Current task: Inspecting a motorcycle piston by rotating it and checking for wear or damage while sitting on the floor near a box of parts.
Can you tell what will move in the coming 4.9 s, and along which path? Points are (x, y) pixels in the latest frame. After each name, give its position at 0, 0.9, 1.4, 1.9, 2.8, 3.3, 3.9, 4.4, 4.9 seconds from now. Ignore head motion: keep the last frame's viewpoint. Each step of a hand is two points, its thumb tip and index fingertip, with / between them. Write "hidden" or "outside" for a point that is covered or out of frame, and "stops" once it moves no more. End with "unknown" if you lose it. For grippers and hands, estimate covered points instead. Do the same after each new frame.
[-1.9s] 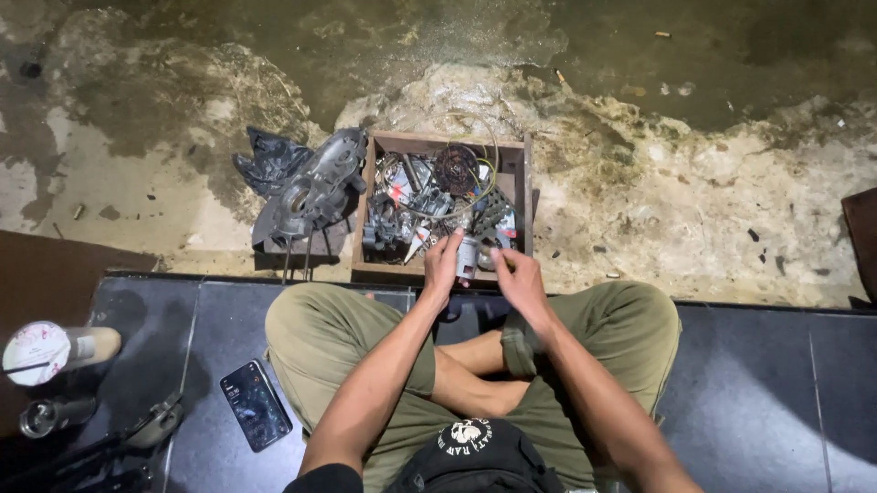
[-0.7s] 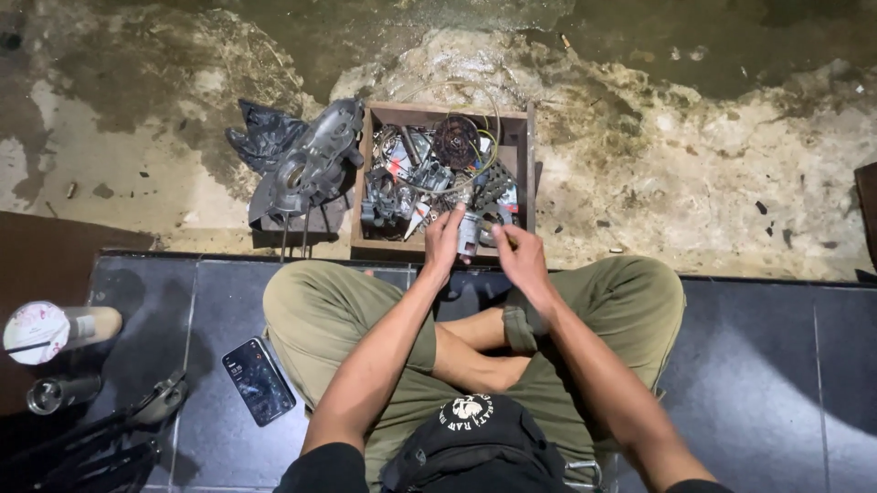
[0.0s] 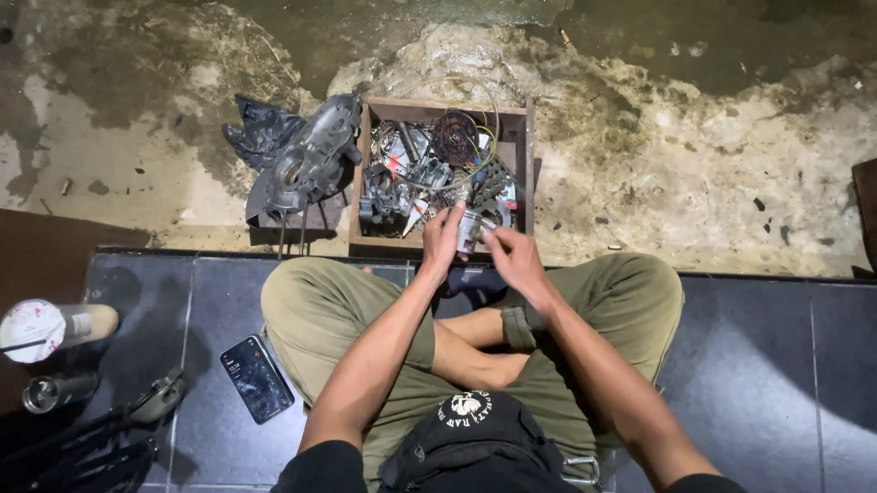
right hand: (494, 231)/(493, 251) (489, 233)/(490, 248) (486, 237)/(487, 250) (483, 237)/(487, 253) (477, 243)/(482, 256) (479, 238)/(483, 255) (490, 228)/(490, 247) (489, 233)/(488, 246) (477, 239)/(485, 257)

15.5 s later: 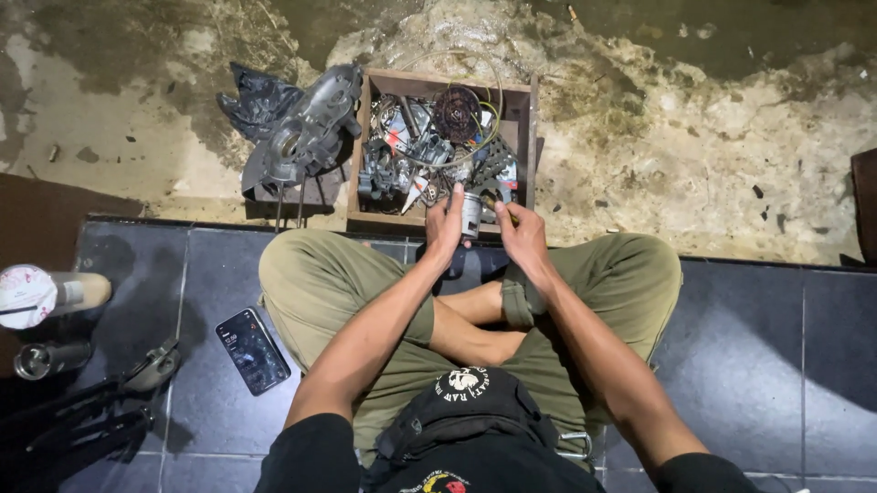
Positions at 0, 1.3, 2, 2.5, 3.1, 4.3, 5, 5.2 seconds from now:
silver motorcycle piston: (470, 214) (475, 219) (476, 220) (475, 220) (472, 218) (475, 214) (499, 143) (520, 99)
small yellow-handled brush: (495, 205) (494, 205) (493, 206) (494, 208) (493, 208) (497, 204) (533, 167) (539, 165)
left hand: (465, 186)/(473, 210) (465, 189)/(467, 206) (462, 192)/(459, 204) (471, 192)/(467, 201) (462, 191)/(458, 202) (466, 187)/(466, 202) (501, 111)/(503, 141) (509, 70)/(522, 86)
right hand: (499, 206)/(497, 226) (498, 203)/(495, 223) (496, 205)/(495, 226) (496, 206)/(494, 228) (497, 207)/(498, 229) (499, 203)/(497, 222) (542, 168)/(523, 184) (546, 168)/(530, 183)

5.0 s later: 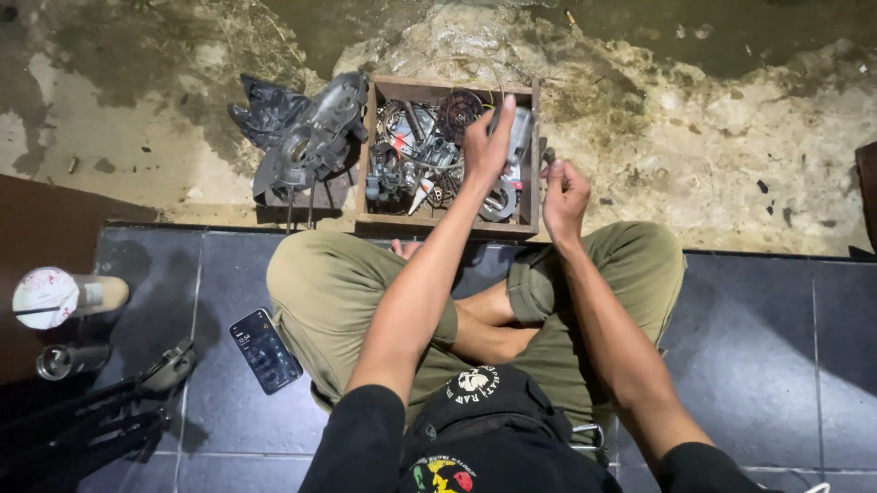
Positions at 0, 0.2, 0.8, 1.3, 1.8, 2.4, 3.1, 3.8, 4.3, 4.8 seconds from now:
silver motorcycle piston: (518, 136) (540, 91) (532, 100) (497, 181) (494, 176) (499, 184) (500, 189) stops
small yellow-handled brush: (551, 160) (558, 157) (590, 87) (542, 173) (519, 169) (523, 176) stops
left hand: (521, 103)/(522, 134) (530, 61)/(542, 80) (522, 65)/(539, 81) (477, 148)/(499, 175) (483, 142)/(494, 177) (481, 155)/(493, 182) (490, 162)/(490, 162) (486, 162)/(487, 165) stops
right hand: (560, 161)/(541, 178) (565, 160)/(548, 176) (599, 89)/(575, 110) (532, 154)/(523, 176) (518, 159)/(516, 185) (524, 168)/(521, 194) (524, 175)/(521, 200) stops

